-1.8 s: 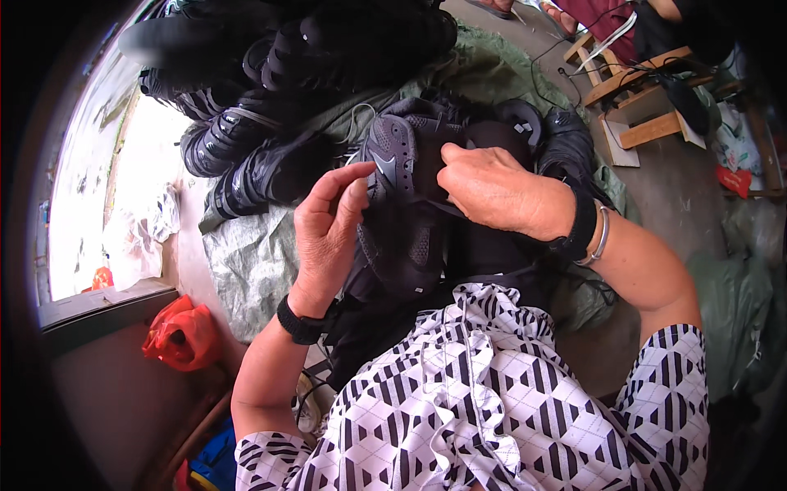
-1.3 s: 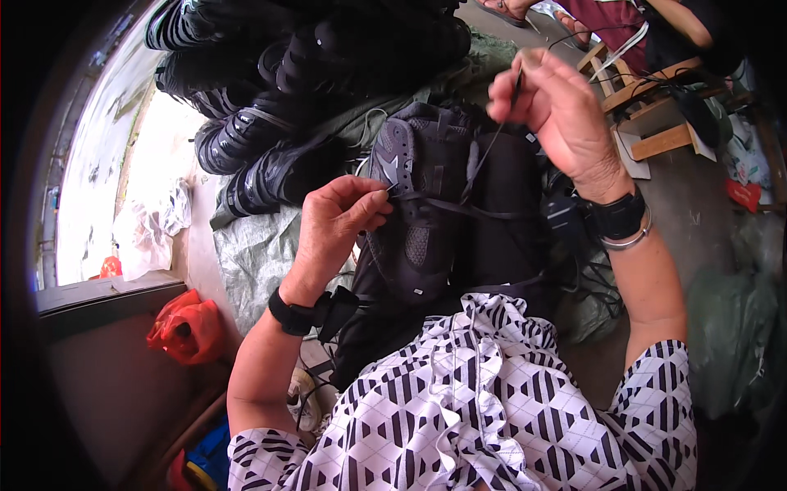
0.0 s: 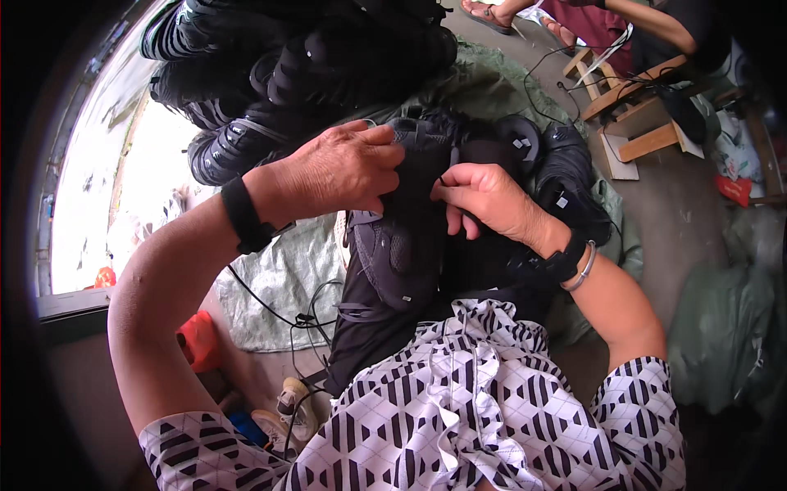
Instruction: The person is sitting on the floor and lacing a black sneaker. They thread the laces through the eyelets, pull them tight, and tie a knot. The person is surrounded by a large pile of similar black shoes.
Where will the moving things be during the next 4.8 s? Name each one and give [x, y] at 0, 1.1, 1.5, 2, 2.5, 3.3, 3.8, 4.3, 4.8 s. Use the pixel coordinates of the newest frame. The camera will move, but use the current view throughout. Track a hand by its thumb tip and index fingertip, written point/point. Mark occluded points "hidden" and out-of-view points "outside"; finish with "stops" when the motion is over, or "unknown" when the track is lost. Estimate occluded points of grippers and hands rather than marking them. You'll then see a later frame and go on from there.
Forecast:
black sneaker: [406, 211] [407, 241] [403, 210] [405, 209] [409, 210] [404, 208] [405, 210] [406, 207] [400, 210]
black shoelace: [412, 203] [454, 200] [406, 197] [422, 205] [417, 191] [407, 205] [408, 204] [403, 192] [402, 201]
left hand: [370, 208]/[370, 188] [472, 198]/[469, 199] [195, 179]/[201, 181] [354, 212]/[384, 191] [376, 198]/[374, 195] [364, 208]/[352, 210] [309, 154]/[314, 145] [201, 151]/[205, 135] [270, 197]/[279, 211]
right hand: [439, 190]/[433, 200] [511, 121]/[478, 166] [674, 167]/[666, 166] [495, 161]/[490, 173] [482, 144]/[482, 150] [454, 243]/[450, 243] [477, 224]/[476, 214] [463, 177]/[465, 174] [531, 185]/[527, 189]

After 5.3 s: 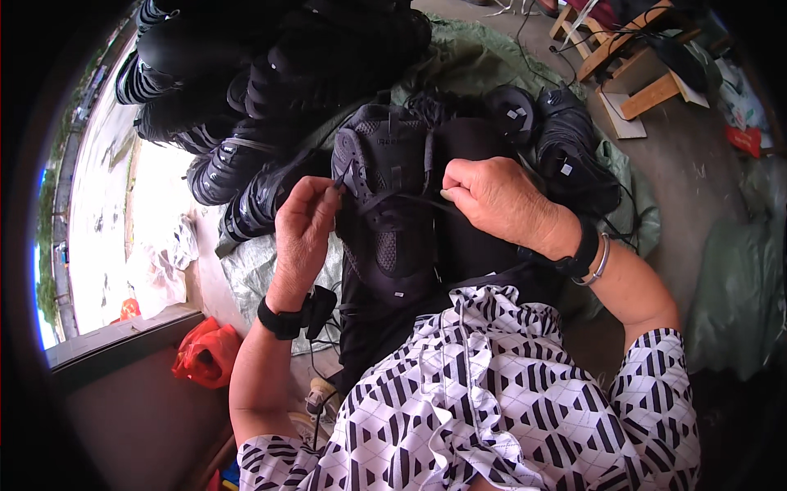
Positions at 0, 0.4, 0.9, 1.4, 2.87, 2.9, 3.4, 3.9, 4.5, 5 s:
black sneaker: [387, 203] [387, 202] [390, 203] [393, 200] [388, 211] [389, 210] [387, 206] [392, 208] [396, 218] [389, 215]
black shoelace: [391, 196] [392, 195] [396, 195] [397, 193] [404, 200] [404, 199] [404, 189] [405, 189] [429, 180] [429, 178]
left hand: [337, 193]/[341, 196] [349, 194]/[353, 206] [357, 188]/[356, 203] [360, 185]/[350, 183] [369, 172]/[367, 168] [369, 172]/[368, 168] [356, 170]/[357, 164] [373, 176]/[380, 159] [388, 184]/[396, 176] [388, 179]/[390, 175]
right hand: [450, 187]/[456, 187] [444, 181]/[450, 182] [449, 182]/[445, 181] [451, 180]/[450, 177] [437, 81]/[433, 98] [443, 85]/[439, 100] [448, 136]/[435, 141] [451, 133]/[436, 138] [448, 131]/[438, 126] [450, 125]/[448, 129]

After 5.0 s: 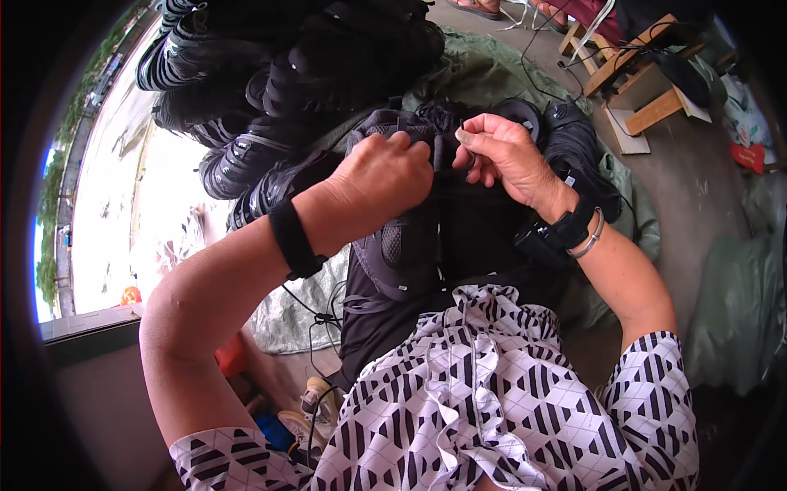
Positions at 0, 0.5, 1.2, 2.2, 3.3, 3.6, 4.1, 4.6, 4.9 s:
black sneaker: [400, 215] [399, 210] [388, 183] [396, 205] [398, 201] [393, 204] [398, 204] stops
black shoelace: [440, 182] [434, 179] [398, 186] [403, 187] [402, 179] [396, 177] [399, 176] [397, 180] [414, 180]
left hand: [401, 181]/[402, 177] [411, 181]/[414, 166] [450, 251]/[470, 228] [375, 175]/[376, 173] [352, 170]/[373, 192] [182, 182]/[196, 158] [162, 195]/[167, 187] [338, 209]/[339, 182] [392, 197]/[382, 184]
right hand: [463, 131]/[460, 136] [445, 138]/[448, 136] [432, 168]/[435, 165] [423, 173]/[422, 173] [429, 185]/[442, 180] [480, 186]/[497, 193] [582, 107]/[598, 141] [571, 117]/[562, 128] [454, 219]/[441, 203]

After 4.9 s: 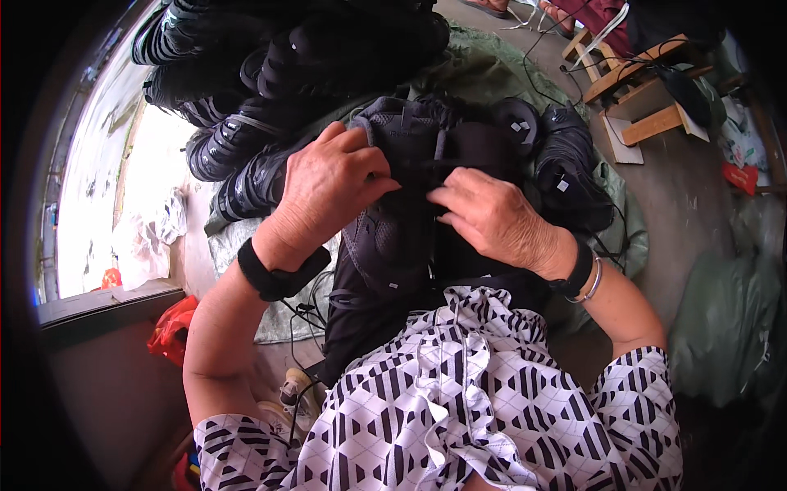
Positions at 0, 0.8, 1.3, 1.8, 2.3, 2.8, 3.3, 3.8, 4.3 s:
black shoelace: [412, 174] [405, 170] [400, 175] [392, 177] [392, 168] [393, 180] [392, 165] [396, 168] [400, 172]
left hand: [389, 190]/[379, 176] [379, 173]/[366, 182] [360, 178]/[347, 176] [306, 130]/[313, 118] [286, 136]/[292, 130] [360, 168]/[360, 162] [251, 139]/[253, 130] [301, 177]/[307, 163] [342, 171]/[350, 176]
right hand: [450, 217]/[438, 199] [508, 160]/[516, 163] [515, 152]/[515, 143] [433, 185]/[455, 194] [433, 183]/[439, 175] [412, 198]/[442, 194] [471, 147]/[473, 134] [539, 170]/[532, 166] [451, 180]/[454, 176]

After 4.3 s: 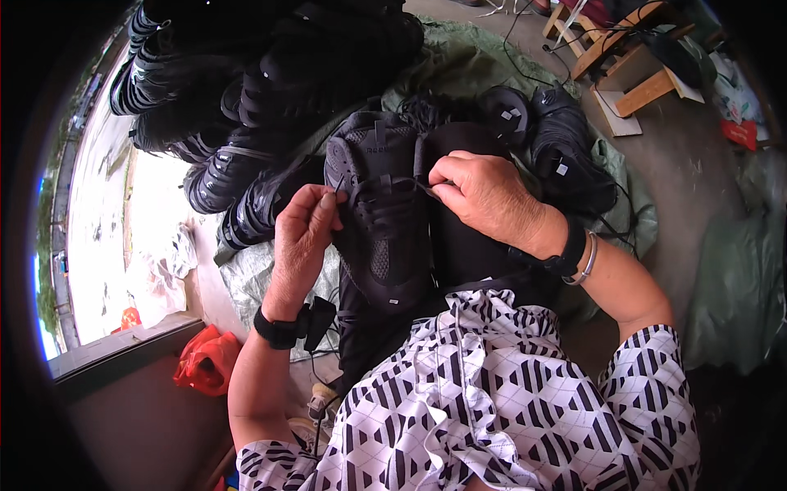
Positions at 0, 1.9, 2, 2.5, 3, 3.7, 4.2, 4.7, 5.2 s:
black sneaker: [381, 211] [377, 220] [375, 221] [363, 219] [330, 245] [382, 210] stops
black shoelace: [386, 187] [377, 204] [380, 206] [362, 184] [397, 169] [391, 172] [389, 176] stops
left hand: [329, 195]/[339, 198] [355, 208]/[346, 189] [369, 200]/[356, 190] [344, 131]/[361, 147] [366, 138]/[373, 130] [208, 184]/[220, 176] [350, 200]/[353, 186] [347, 185]/[348, 176] [338, 184]/[327, 176]
right hand: [439, 186]/[442, 182] [430, 180]/[436, 178] [433, 182]/[435, 177] [382, 145]/[380, 145] unknown

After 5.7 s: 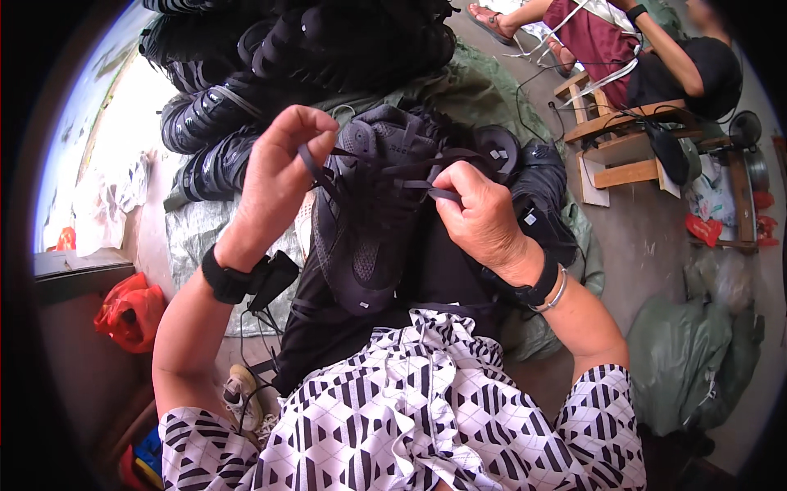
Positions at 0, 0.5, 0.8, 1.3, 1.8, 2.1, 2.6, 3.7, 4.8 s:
black sneaker: [373, 209] [372, 211] [369, 208] [375, 207] [365, 211] [367, 207] [369, 211] [372, 208] [444, 243]
black shoelace: [387, 178] [387, 176] [380, 180] [387, 180] [376, 185] [378, 182] [381, 183] [390, 182] [534, 146]
left hand: [330, 137]/[329, 131] [258, 127]/[270, 122] [180, 147]/[189, 142] [295, 125]/[308, 129] [313, 164]/[317, 176] [330, 167]/[323, 186] [342, 162]/[337, 181] [399, 148]/[380, 155] [463, 144]/[467, 154]
right hand: [441, 195]/[445, 186] [501, 216]/[494, 227] [557, 226]/[562, 234] [447, 179]/[450, 181] [430, 189]/[435, 189] [432, 185]/[439, 186] [438, 194]/[442, 190] [424, 181]/[423, 177] [740, 186]/[700, 146]

